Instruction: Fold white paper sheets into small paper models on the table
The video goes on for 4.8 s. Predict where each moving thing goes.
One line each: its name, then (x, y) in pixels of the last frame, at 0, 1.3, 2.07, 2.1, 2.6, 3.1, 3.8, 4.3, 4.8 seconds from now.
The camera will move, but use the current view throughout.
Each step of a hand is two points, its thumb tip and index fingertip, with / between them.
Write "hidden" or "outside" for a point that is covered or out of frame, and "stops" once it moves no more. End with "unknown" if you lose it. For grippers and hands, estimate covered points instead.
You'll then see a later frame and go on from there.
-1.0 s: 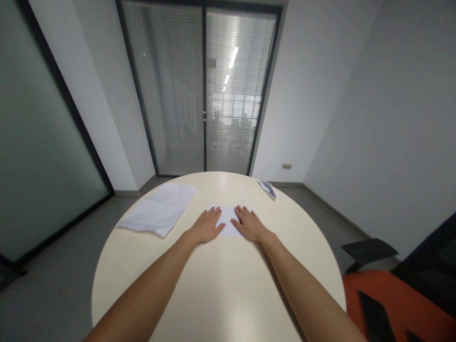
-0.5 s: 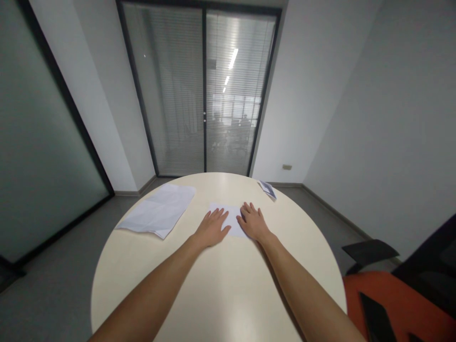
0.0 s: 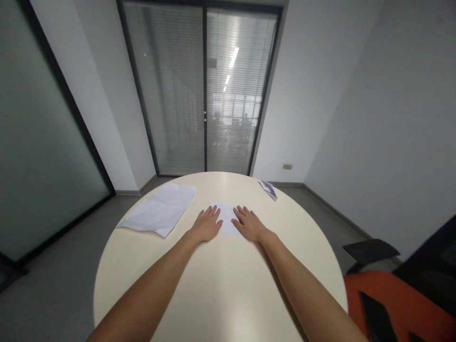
small folded white paper: (227, 220) (234, 215) (229, 212) (229, 212) (234, 228) (233, 226) (229, 221) stops
left hand: (222, 221)/(221, 210) (230, 233)/(230, 220) (227, 226)/(225, 214) (227, 226)/(225, 214) (226, 225)/(226, 225) (226, 225)/(230, 214) (225, 223)/(222, 211) (224, 224)/(221, 210) (220, 222)/(220, 212)
right hand: (232, 221)/(234, 209) (246, 212)/(244, 210) (233, 224)/(230, 219) (233, 224)/(230, 219) (230, 224)/(224, 219) (230, 223)/(231, 210) (235, 221)/(233, 213) (231, 239)/(229, 214) (237, 243)/(234, 215)

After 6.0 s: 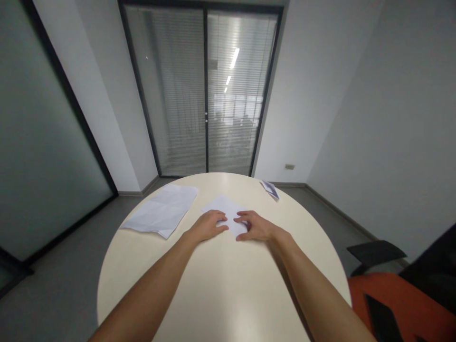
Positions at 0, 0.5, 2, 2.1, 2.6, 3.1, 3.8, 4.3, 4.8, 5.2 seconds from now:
right hand: (237, 242)/(235, 220) (237, 241)/(234, 220) (244, 222)/(243, 224) (244, 221)/(244, 224) (243, 215)/(245, 222) (244, 215)/(247, 219) (244, 216)/(247, 216) (238, 220)/(233, 218) (242, 220)/(240, 215) (237, 222)/(234, 214)

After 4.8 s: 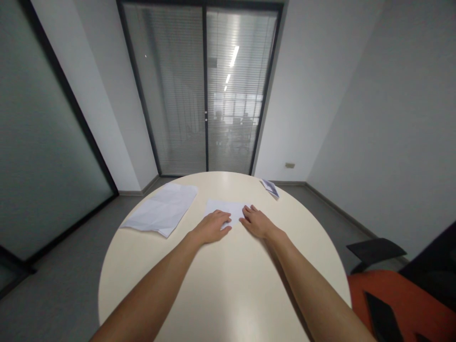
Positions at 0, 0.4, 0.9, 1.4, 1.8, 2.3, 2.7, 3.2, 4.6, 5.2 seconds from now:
left hand: (230, 228)/(232, 222) (230, 226)/(235, 222) (229, 228)/(237, 225) (231, 230)/(237, 224) (231, 236)/(236, 223) (230, 234)/(233, 225) (229, 234)/(233, 226) (229, 233)/(234, 226) (222, 217)/(225, 210) (223, 219)/(226, 218)
right hand: (241, 219)/(239, 214) (236, 221)/(234, 213) (237, 223)/(240, 210) (236, 229)/(239, 209) (243, 220)/(242, 218) (248, 216)/(243, 212) (244, 218)/(238, 215) (243, 220)/(238, 217) (238, 227)/(235, 220) (237, 228)/(232, 223)

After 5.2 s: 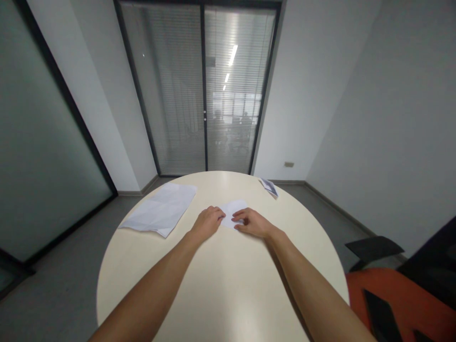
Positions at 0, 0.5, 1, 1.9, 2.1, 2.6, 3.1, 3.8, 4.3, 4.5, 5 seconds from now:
small folded white paper: (230, 214) (230, 215) (230, 216) (229, 215) (229, 215) (230, 215) (232, 218) (231, 226) (231, 217) stops
left hand: (222, 218)/(226, 217) (227, 225)/(229, 217) (228, 225)/(230, 218) (227, 223)/(224, 212) (219, 216)/(216, 211) (231, 226)/(229, 217) (231, 231)/(233, 221) (229, 224)/(228, 219) stops

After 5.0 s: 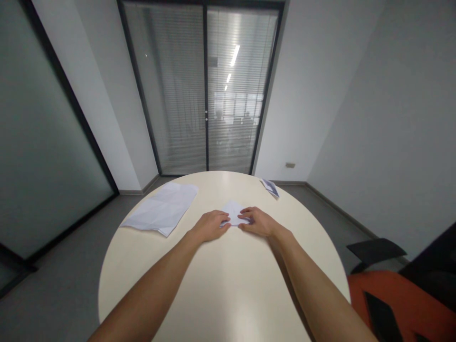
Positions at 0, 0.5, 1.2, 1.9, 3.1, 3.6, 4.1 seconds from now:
small folded white paper: (234, 216) (234, 215) (235, 219) (236, 219) (233, 215) (231, 218) (236, 225)
left hand: (230, 225)/(231, 221) (229, 222)/(230, 222) (224, 216)/(228, 214) (224, 221)/(231, 222) (231, 226)/(231, 218) (231, 228)/(234, 223) (232, 236)/(237, 229)
right hand: (240, 227)/(238, 218) (243, 222)/(242, 222) (246, 214)/(244, 217) (246, 216)/(242, 215) (240, 219)/(240, 208) (235, 223)/(229, 214) (240, 219)/(236, 210)

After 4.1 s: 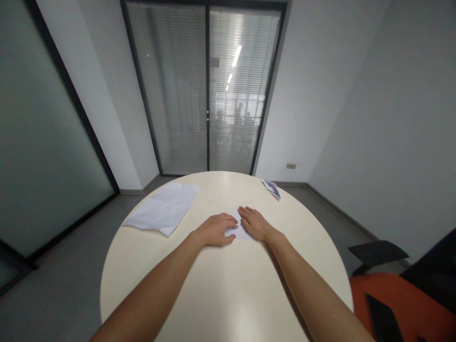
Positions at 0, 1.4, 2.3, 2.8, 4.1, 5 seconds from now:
small folded white paper: (238, 225) (234, 215) (232, 221) (233, 219) (236, 213) (237, 209)
left hand: (234, 237)/(239, 229) (229, 224)/(228, 213) (231, 229)/(232, 221) (237, 239)/(234, 225) (228, 226)/(233, 228) (222, 211)/(225, 208)
right hand: (242, 219)/(237, 210) (243, 220)/(240, 210) (248, 220)/(238, 216) (247, 221)/(240, 217) (246, 220)/(240, 213) (249, 207)/(247, 206)

